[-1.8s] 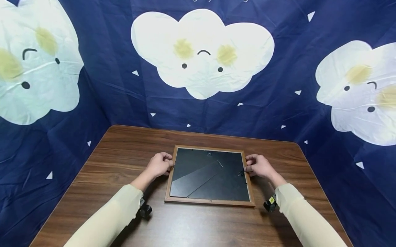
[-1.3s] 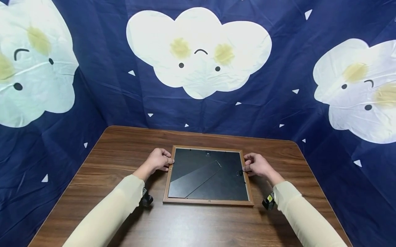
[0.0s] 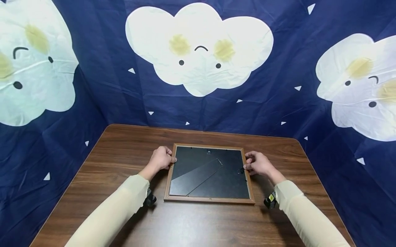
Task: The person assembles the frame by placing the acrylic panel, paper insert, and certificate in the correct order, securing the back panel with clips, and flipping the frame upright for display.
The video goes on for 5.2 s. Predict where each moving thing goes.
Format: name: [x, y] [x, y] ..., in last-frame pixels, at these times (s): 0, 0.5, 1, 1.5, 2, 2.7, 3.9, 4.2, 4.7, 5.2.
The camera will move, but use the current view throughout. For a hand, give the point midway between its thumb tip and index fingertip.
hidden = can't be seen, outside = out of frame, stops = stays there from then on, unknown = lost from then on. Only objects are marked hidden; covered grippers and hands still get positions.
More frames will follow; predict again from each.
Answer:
left hand: [169, 159] [166, 163] [165, 172] stops
right hand: [240, 162] [240, 165] [238, 173] [230, 185] [229, 193] [230, 193] [230, 192] [226, 189] [215, 180] [206, 169]

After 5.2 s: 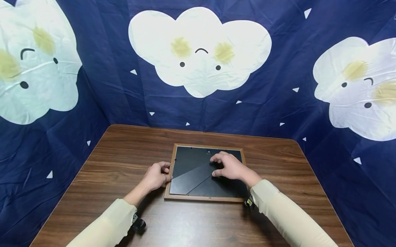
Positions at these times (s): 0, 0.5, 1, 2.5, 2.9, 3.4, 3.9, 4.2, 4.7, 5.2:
left hand: [165, 173] [165, 173] [165, 173] [165, 173] [165, 173] [169, 172] [180, 184] [183, 188] [184, 192] [184, 193]
right hand: [206, 168] [199, 169] [197, 173] [205, 164] [208, 162] [211, 159] [214, 157] stops

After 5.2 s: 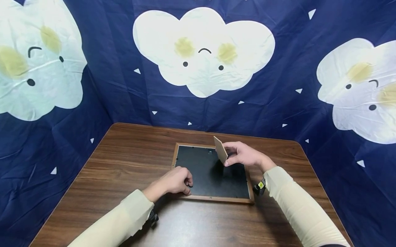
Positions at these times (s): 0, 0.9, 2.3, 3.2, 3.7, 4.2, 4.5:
left hand: [185, 192] [185, 191] [176, 167] [167, 168] stops
right hand: [216, 157] [215, 158] [212, 158] [205, 164] [200, 169] [196, 172] [195, 175]

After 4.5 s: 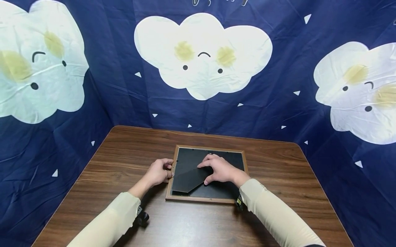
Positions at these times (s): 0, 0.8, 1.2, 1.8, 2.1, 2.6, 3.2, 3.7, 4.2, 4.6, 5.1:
left hand: [167, 169] [167, 169] [167, 169] [166, 171] [165, 176] [164, 186] [162, 187] [161, 185] [167, 182] stops
right hand: [195, 176] [195, 175] [204, 170] [225, 159] [234, 155] [238, 152] [237, 152] [238, 150] [239, 146] [240, 145] [244, 140]

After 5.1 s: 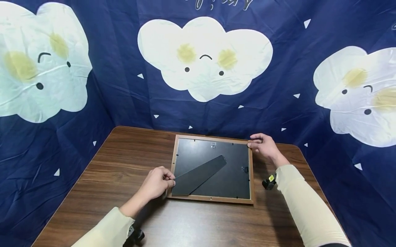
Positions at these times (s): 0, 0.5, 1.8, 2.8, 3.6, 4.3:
wooden picture frame with black back and stand: [212, 169] [213, 161] [212, 143] [207, 147] stops
left hand: [168, 183] [168, 179] [173, 188] [185, 208] [161, 155] [154, 134]
right hand: [245, 142] [248, 135] [251, 137] [248, 144] [249, 146] [252, 148]

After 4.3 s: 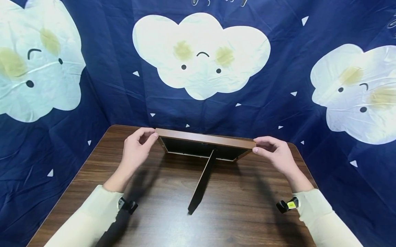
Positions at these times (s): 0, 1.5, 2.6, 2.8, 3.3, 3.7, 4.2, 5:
wooden picture frame with black back and stand: [204, 146] [200, 148] [194, 146] stops
left hand: [150, 133] [155, 128] [188, 154] [191, 159] [199, 170] [196, 167] [195, 169] [195, 173]
right hand: [250, 146] [239, 166] [221, 173] [219, 173] [212, 175] [208, 179] [212, 178] [215, 153]

